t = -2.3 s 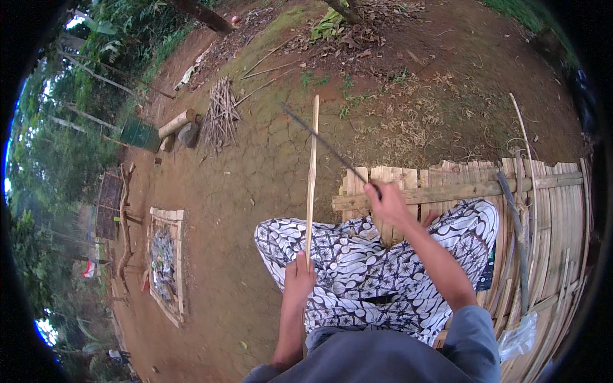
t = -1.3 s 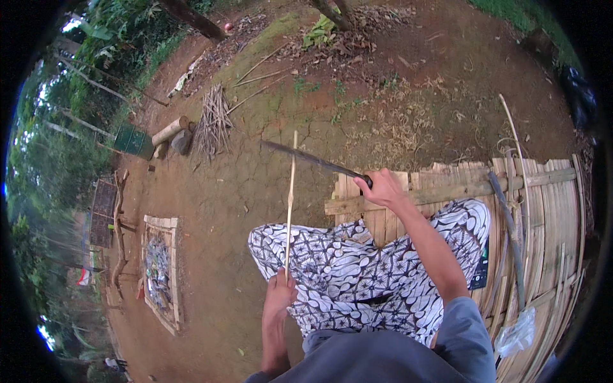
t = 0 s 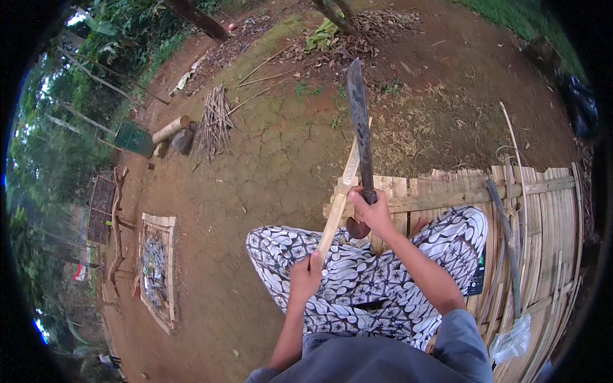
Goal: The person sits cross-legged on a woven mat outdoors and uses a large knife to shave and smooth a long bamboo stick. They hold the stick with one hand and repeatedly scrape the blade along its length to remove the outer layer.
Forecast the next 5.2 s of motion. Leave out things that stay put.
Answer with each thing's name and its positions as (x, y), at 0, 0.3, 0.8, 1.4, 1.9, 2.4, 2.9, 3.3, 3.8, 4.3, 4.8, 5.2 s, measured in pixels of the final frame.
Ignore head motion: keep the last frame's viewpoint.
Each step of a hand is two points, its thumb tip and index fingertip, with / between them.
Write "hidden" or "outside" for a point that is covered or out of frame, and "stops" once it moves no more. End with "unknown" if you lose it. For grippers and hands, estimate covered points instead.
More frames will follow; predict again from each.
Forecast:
long flat bamboo strip: (337, 211) (346, 218) (346, 221) (348, 218) (313, 201) (301, 214) (295, 213) (281, 217) (295, 215) (298, 225) (297, 225) (291, 219)
large dark machete with wooden handle: (362, 139) (386, 149) (359, 146) (375, 154) (347, 149) (345, 195) (289, 216) (287, 210) (284, 238) (329, 157) (330, 210) (292, 205)
left hand: (314, 253)/(317, 268) (324, 262)/(330, 271) (329, 267)/(331, 272) (315, 272)/(324, 295) (282, 265)/(294, 290) (288, 261)/(300, 281) (285, 254)/(297, 275) (273, 260)/(287, 280) (285, 260)/(298, 283) (287, 265)/(299, 285) (291, 274)/(302, 294) (286, 263)/(299, 274)
right hand: (353, 192)/(352, 195) (367, 178)/(370, 185) (351, 194)/(357, 200) (362, 181)/(366, 195) (356, 188)/(358, 203) (345, 205)/(352, 213) (333, 228)/(341, 215) (334, 227)/(348, 217) (332, 240)/(345, 227) (363, 191)/(369, 194) (338, 217)/(346, 215) (341, 221)/(352, 215)

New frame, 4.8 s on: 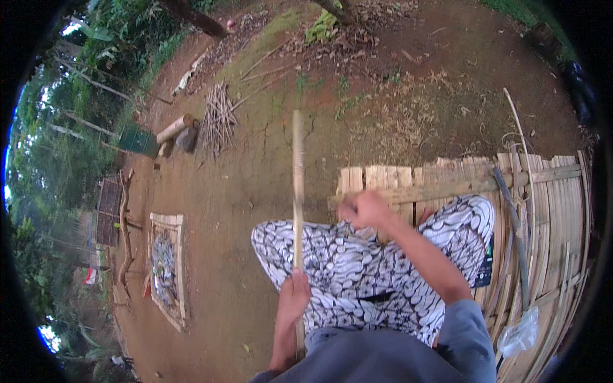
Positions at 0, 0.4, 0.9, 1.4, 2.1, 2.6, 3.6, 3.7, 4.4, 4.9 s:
long flat bamboo strip: (298, 220) (292, 215) (316, 217) (338, 196) (293, 200) (298, 195) (311, 202) (314, 196) (303, 192) (319, 178)
large dark machete with wooden handle: (330, 204) (291, 200) (270, 246) (323, 147) (291, 203) (276, 261) (318, 149) (300, 185) (307, 230) (312, 261)
left hand: (294, 270)/(306, 290) (288, 259)/(302, 270) (314, 260)/(320, 260) (320, 273)/(329, 287) (287, 268)/(297, 285) (294, 264)/(302, 282) (295, 280)/(299, 295) (300, 275)/(304, 292) (307, 273)/(313, 292) (314, 268)/(322, 280)
right hand: (338, 211)/(347, 209) (341, 215)/(353, 208) (318, 258)/(329, 243) (336, 211)/(347, 209) (334, 224)/(345, 218) (328, 252)/(339, 235) (354, 186)/(366, 187) (345, 212)/(357, 207) (381, 158)/(396, 160) (353, 245)/(368, 230)

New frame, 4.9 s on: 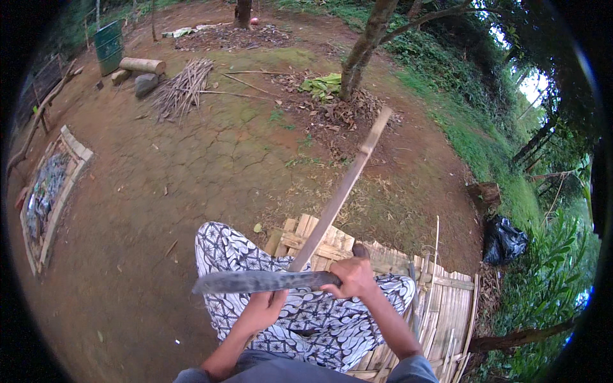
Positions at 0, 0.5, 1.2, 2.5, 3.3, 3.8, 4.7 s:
long flat bamboo strip: (329, 215) (313, 215) (329, 204) (321, 234) (335, 234) (336, 239) (328, 225)
large dark machete with wooden handle: (273, 281) (284, 247) (266, 278) (324, 213) (286, 295) (297, 272) (355, 202)
left hand: (286, 287)/(283, 301) (276, 289)/(271, 302) (273, 279)/(275, 294) (292, 282)/(290, 306) (303, 294)/(300, 305) (304, 294)/(304, 310) (294, 290)/(298, 307)
right hand: (324, 278)/(338, 271) (326, 268)/(339, 260) (313, 288)/(330, 278) (350, 252)/(364, 251) (337, 292)/(353, 281) (343, 287)/(359, 279) (380, 237)/(385, 237)

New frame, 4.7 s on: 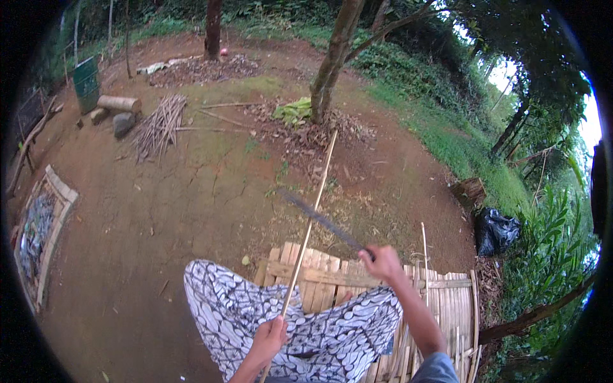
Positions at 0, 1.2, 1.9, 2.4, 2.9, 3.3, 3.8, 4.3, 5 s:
long flat bamboo strip: (303, 251) (324, 253) (328, 258) (338, 261) (345, 257) (354, 258) (348, 261) (341, 251) (286, 209)
large dark machete with wooden handle: (328, 223) (352, 208) (286, 302) (292, 295) (339, 238) (396, 184) (389, 201) (391, 209) (344, 199)
left hand: (280, 317)/(287, 332) (285, 319)/(291, 334) (292, 324)/(293, 343) (299, 328)/(299, 347) (303, 327)/(301, 345) (304, 336)/(305, 353) (302, 340)/(304, 353) (291, 322)/(295, 344) (264, 282)/(270, 295)
right hand: (358, 254)/(364, 253) (375, 239)/(381, 242) (337, 298)/(349, 286) (344, 290)/(355, 279) (374, 257)/(384, 256) (406, 218)/(411, 227) (403, 222)/(409, 230) (407, 235)/(411, 247) (348, 254)/(344, 263)

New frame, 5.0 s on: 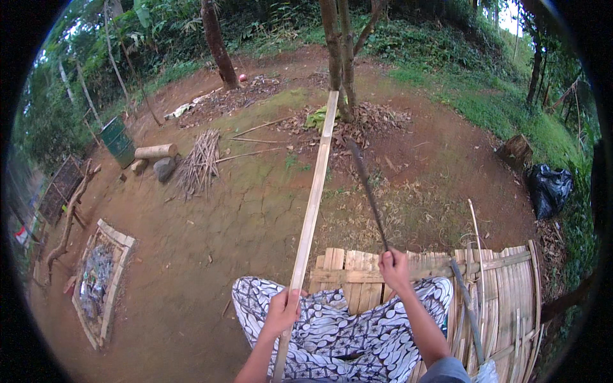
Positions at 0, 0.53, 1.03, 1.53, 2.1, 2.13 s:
long flat bamboo strip: (310, 218) (337, 244) (349, 249) (363, 254) (352, 243) (359, 245)
large dark machete with wooden handle: (370, 196) (307, 294) (353, 224) (375, 183) (373, 192) (373, 204)
left hand: (297, 290)/(306, 302) (320, 313)/(323, 326) (329, 320)/(332, 331) (336, 324)/(337, 336) (324, 326)/(326, 338) (326, 326)/(328, 338)
right hand: (382, 252)/(381, 261) (360, 296)/(374, 285) (384, 265)/(400, 258) (402, 219)/(414, 225) (404, 218)/(417, 221) (400, 229)/(414, 229)

